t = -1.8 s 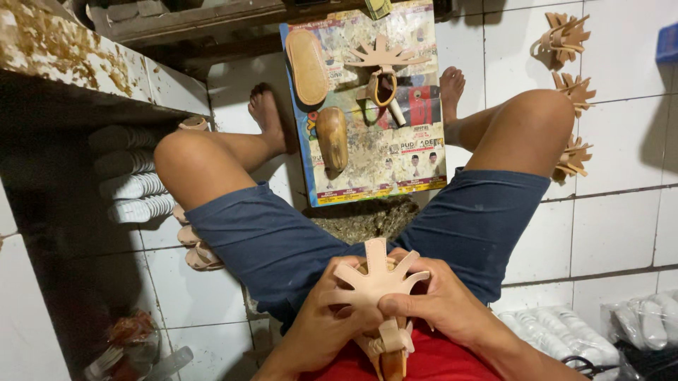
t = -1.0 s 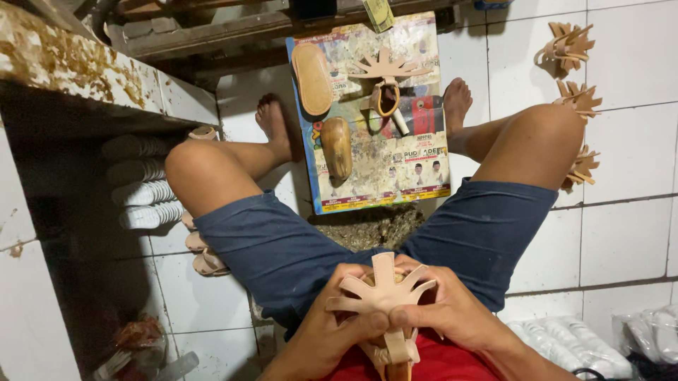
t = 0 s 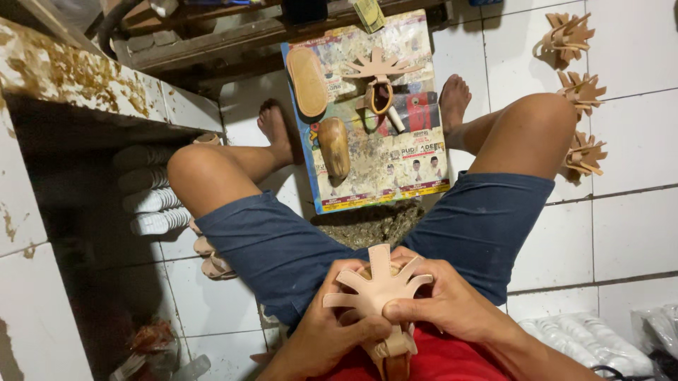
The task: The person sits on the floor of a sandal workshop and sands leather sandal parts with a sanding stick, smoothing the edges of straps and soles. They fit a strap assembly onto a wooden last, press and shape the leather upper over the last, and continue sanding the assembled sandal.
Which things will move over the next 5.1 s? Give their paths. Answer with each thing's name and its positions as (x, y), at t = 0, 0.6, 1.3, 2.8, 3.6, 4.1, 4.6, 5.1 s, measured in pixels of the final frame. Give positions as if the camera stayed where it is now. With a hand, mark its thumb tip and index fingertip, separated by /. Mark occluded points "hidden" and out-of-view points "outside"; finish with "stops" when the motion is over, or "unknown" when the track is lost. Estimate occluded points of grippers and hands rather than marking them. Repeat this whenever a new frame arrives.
tan leather sandal on wooden last: (385, 310) (385, 312) (364, 320) (366, 321) (432, 311) (395, 284) (405, 304) (417, 317)
left hand: (383, 326)/(368, 273) (379, 317)/(370, 278) (352, 333)/(338, 289) (359, 335)/(344, 294) (400, 303)/(401, 292) (366, 270)/(376, 258) (372, 287)/(375, 284) (386, 289)/(387, 294)
right hand: (390, 311)/(384, 300) (392, 316)/(377, 290) (393, 307)/(386, 299) (399, 313)/(364, 241) (463, 299)/(431, 267) (414, 270)/(393, 233) (428, 290)/(405, 255) (452, 304)/(421, 275)

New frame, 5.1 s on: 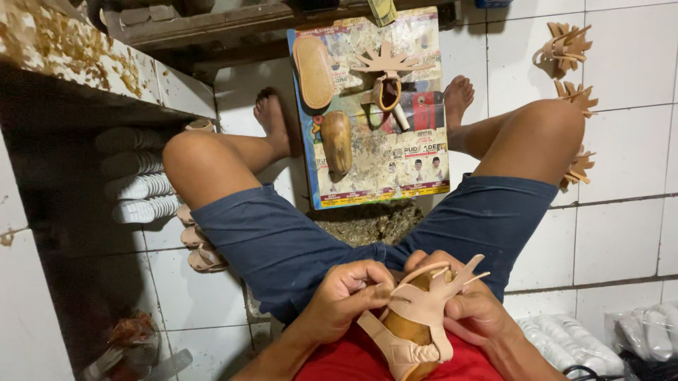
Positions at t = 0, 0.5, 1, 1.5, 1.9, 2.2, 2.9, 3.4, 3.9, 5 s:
tan leather sandal on wooden last: (418, 317) (441, 361) (391, 314) (394, 314) (396, 324) (395, 328) (410, 356) (392, 322) (369, 327) (384, 327)
left hand: (388, 288)/(388, 293) (406, 361)/(433, 328) (390, 317)/(370, 256) (386, 308)/(379, 276) (395, 322)/(376, 271) (388, 331)/(378, 293) (402, 376)/(402, 331) (389, 320)/(382, 269) (344, 321)/(340, 287) (373, 324)/(369, 286)
right hand: (456, 306)/(422, 275) outside/(449, 365) (406, 320)/(389, 244) (399, 263)/(408, 263) (393, 270)/(404, 276) (414, 277)/(407, 261) (444, 355)/(428, 335) (452, 281)/(397, 265) (392, 286)/(388, 285) (419, 286)/(419, 283)

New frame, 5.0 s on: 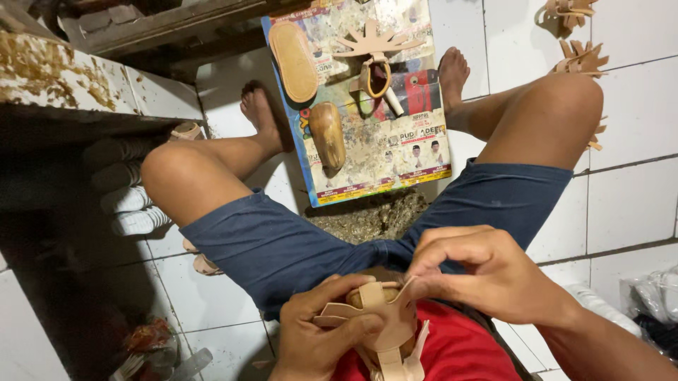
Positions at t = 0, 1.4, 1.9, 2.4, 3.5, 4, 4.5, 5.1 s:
tan leather sandal on wooden last: (387, 330) (419, 335) (415, 331) (408, 349) (354, 208) (358, 220) (374, 185) (366, 119)
left hand: (376, 327)/(370, 287) (390, 304)/(393, 305) (382, 303)/(393, 261) (383, 329)/(386, 324) (336, 210)/(340, 185) (346, 227)/(340, 193) (396, 229)/(370, 180) (358, 178)/(336, 160)
right hand: (420, 286)/(420, 283) (452, 332)/(424, 279) (445, 334)/(431, 237) (435, 365)/(421, 251) (386, 246)/(393, 202) (391, 260)/(404, 220) (414, 206)/(423, 170) (397, 170)/(401, 145)

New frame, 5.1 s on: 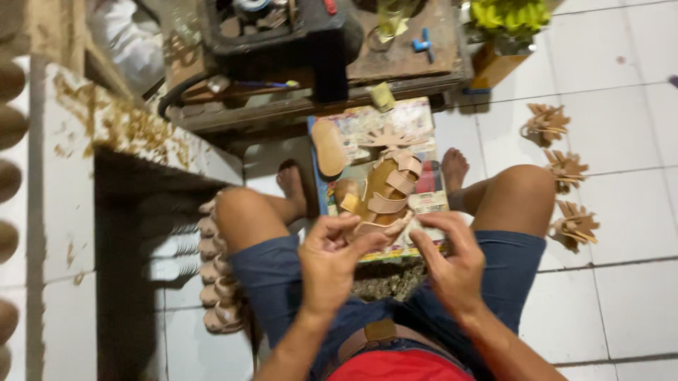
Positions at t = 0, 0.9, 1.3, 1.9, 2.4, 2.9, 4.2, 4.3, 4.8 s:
tan leather sandal on wooden last: (383, 195) (306, 226) (307, 228) (321, 247) (332, 249) (337, 242) (362, 239) (362, 240) (328, 224)
left hand: (374, 239)/(358, 224) (310, 233)/(299, 228) (307, 235)/(300, 226) (321, 269)/(308, 236) (319, 274)/(306, 269) (321, 274)/(307, 265) (338, 253)/(372, 246) (334, 257)/(368, 250) (323, 250)/(305, 242)
right hand: (405, 235)/(409, 216) (309, 220)/(311, 211) (308, 224)/(307, 209) (323, 263)/(319, 207) (320, 240)/(315, 226) (322, 229)/(308, 211) (347, 212)/(377, 204) (346, 217)/(375, 204) (330, 225)/(317, 198)

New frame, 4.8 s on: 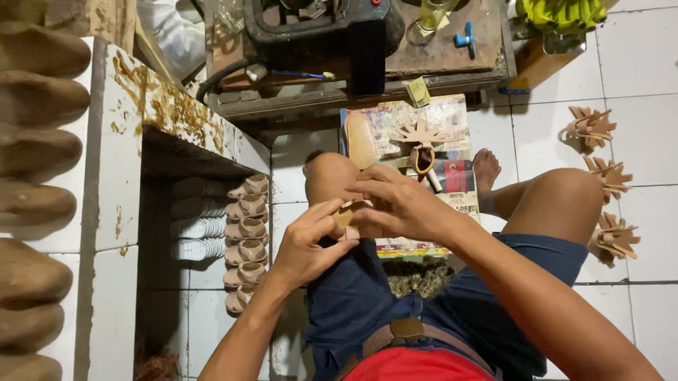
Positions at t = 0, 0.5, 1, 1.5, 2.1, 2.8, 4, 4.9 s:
tan leather sandal on wooden last: (358, 217) (359, 226) (366, 232) (366, 201) (392, 190) (369, 204) (414, 214) (423, 317)
left hand: (351, 242)/(334, 233) (352, 248)/(335, 241) (354, 252)/(342, 244) (367, 235)/(329, 223) (387, 221)/(379, 183) (343, 185)/(375, 179) (403, 221)/(407, 188) (422, 295)/(426, 295)
right hand: (361, 218)/(349, 190) (351, 213)/(349, 205) (360, 216)/(352, 196) (422, 183)/(421, 154) (398, 218)/(400, 185) (422, 232)/(415, 214) (441, 232)/(425, 200) (444, 307)/(426, 277)

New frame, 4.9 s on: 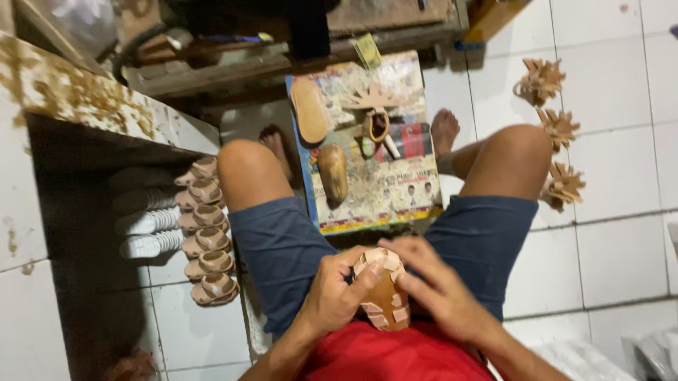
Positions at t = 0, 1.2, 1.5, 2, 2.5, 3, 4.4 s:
tan leather sandal on wooden last: (382, 288) (350, 226) (355, 226) (356, 238) (329, 225) (247, 252) (268, 181)
sanding stick: (390, 145) (390, 145) (390, 145) (390, 145) (390, 145) (390, 138) (334, 186)
left hand: (380, 267)/(385, 266) (317, 212)/(327, 181) (330, 213)/(344, 180) (317, 215)/(353, 193) (295, 210)/(322, 184) (205, 257)/(249, 219) (252, 160)/(260, 141)
right hand: (402, 276)/(384, 247) (386, 233)/(380, 207) (398, 237)/(399, 218) (408, 224)/(402, 206) (376, 233)/(368, 218) (368, 140)/(366, 121) (350, 203)/(343, 178)

